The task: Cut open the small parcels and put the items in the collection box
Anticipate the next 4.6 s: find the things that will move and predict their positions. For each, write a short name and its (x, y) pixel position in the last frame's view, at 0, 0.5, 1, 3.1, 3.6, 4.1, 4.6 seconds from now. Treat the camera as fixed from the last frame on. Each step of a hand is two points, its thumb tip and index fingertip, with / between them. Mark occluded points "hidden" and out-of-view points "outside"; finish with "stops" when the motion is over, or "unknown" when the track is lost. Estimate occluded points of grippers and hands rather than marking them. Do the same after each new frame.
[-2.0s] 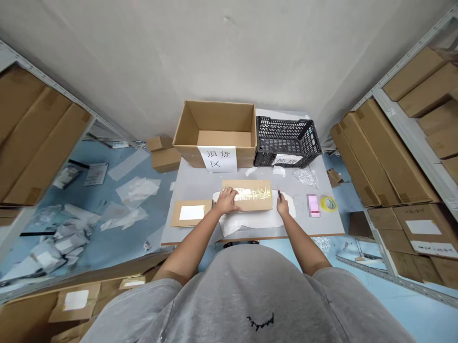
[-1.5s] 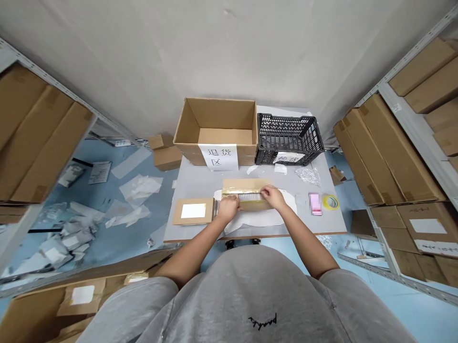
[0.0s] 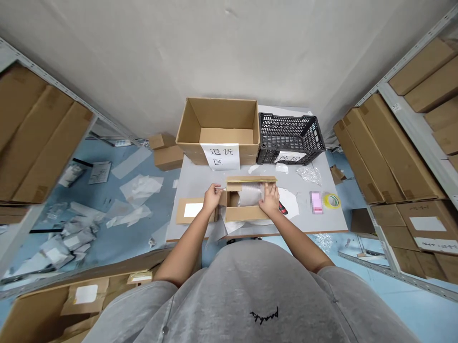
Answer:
flat white and pink product packet: hidden hidden hidden (259, 193) (261, 190) (271, 179) (266, 178)
left hand: (221, 190)/(221, 186) (235, 194)/(231, 187) unknown
right hand: (261, 199)/(266, 184) (262, 200)/(266, 186) (280, 190)/(286, 177) (265, 194)/(265, 196) (269, 190)/(265, 191) (286, 180)/(284, 180) (289, 173)/(286, 174)

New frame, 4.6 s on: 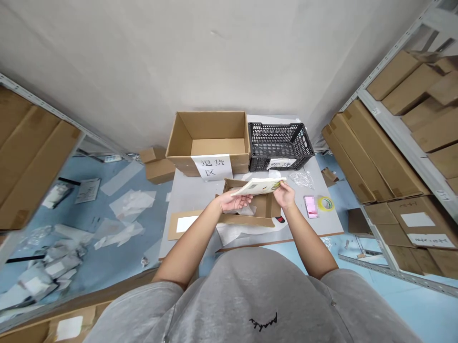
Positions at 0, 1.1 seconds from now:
flat white and pink product packet: (258, 187) (246, 177)
left hand: (246, 189)/(251, 199) (233, 182)/(234, 177)
right hand: (280, 180)/(277, 182) (257, 181)/(259, 168)

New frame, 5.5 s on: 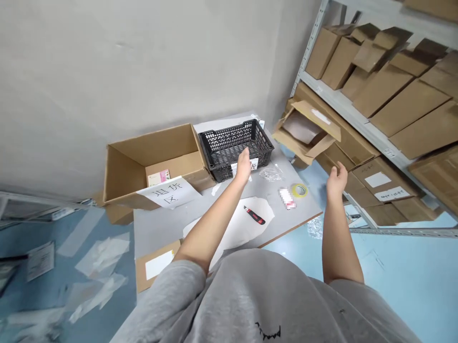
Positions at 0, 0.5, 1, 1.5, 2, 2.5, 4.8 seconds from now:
small taped parcel with white label: (157, 266) (157, 266) (159, 259) (201, 227) (204, 222) hidden (206, 217)
red and black utility knife: (255, 215) (255, 215) (255, 215) (255, 215) (247, 212) (201, 215) (216, 221)
right hand: (334, 164)/(335, 160) (223, 224)/(219, 223) (182, 246)/(185, 235) (218, 211)/(222, 207) (252, 217)/(253, 212) (214, 213)/(211, 208) (248, 216)/(248, 213)

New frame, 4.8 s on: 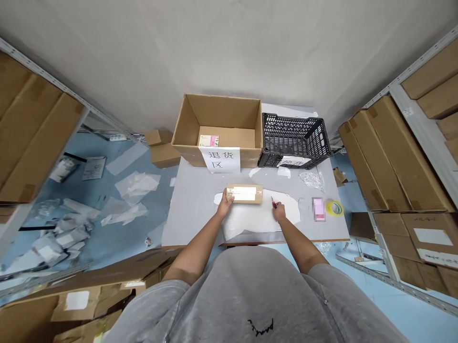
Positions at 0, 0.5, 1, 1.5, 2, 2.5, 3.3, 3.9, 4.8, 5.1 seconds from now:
small taped parcel with white label: (244, 193) (247, 197) (246, 193) (245, 194) (247, 203) (244, 205) (234, 194) (241, 196) (244, 196) (245, 203)
red and black utility knife: (274, 204) (268, 216) stops
left hand: (234, 196)/(227, 187) (235, 196)/(231, 190) (232, 192)/(228, 187) (233, 202)/(228, 191) (236, 203)/(232, 199) (230, 202)/(227, 200) (243, 204)/(230, 191) (241, 208)/(231, 192) (239, 213)/(234, 197) (233, 209)/(236, 202)
right hand: (274, 209)/(274, 205) (267, 191)/(264, 193) (259, 193)/(261, 190) (262, 196)/(262, 188) (259, 202)/(261, 199) unknown

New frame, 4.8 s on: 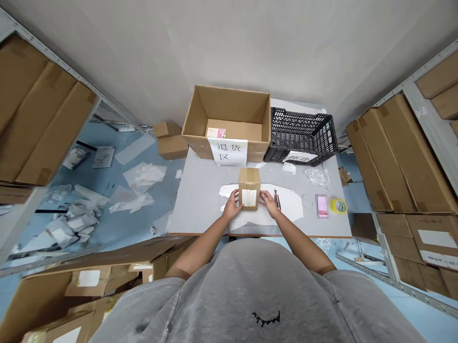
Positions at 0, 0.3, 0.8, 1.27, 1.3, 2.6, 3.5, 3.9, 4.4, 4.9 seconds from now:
small taped parcel with white label: (249, 189) (250, 196) stops
red and black utility knife: (277, 200) (277, 200) (277, 200) (277, 200) (277, 200) (278, 197) (231, 210) (229, 210) (234, 209) (252, 208)
left hand: (244, 205)/(239, 189) (238, 201)/(241, 195) (239, 196)/(243, 195) (250, 204)/(242, 198) (250, 204)/(242, 197) (243, 206)/(232, 189) (243, 203)/(230, 188) stops
right hand: (261, 193)/(258, 191) (264, 193)/(259, 193) (255, 206)/(255, 192) (260, 202)/(256, 194) (259, 202)/(256, 194) (274, 203)/(277, 201) (245, 202)/(245, 200) (244, 202)/(244, 201) (247, 202)/(247, 201) (261, 202)/(258, 201)

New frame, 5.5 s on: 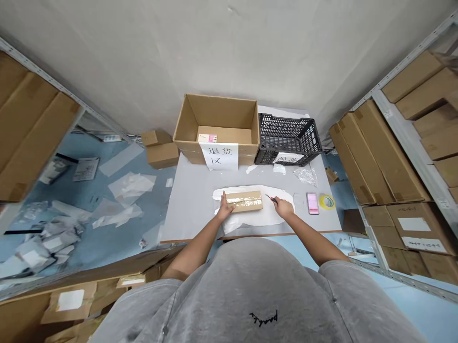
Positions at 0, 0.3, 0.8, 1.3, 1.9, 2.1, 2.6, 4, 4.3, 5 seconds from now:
red and black utility knife: (273, 200) (267, 202) (266, 204) (264, 206) (270, 199) (264, 195) (263, 193) (267, 209) stops
left hand: (236, 204)/(223, 189) (249, 204)/(249, 188) (255, 198)/(255, 189) (255, 198)/(256, 189) (257, 201)/(256, 188) (257, 206)/(256, 195) (259, 207)/(256, 199) (257, 201)/(257, 200) stops
right hand: (274, 202)/(273, 202) (259, 203)/(264, 202) (261, 203)/(263, 203) (262, 202)/(261, 204) (263, 195)/(267, 198) (255, 195)/(261, 195) (256, 196)/(260, 193) (262, 202)/(264, 207) stops

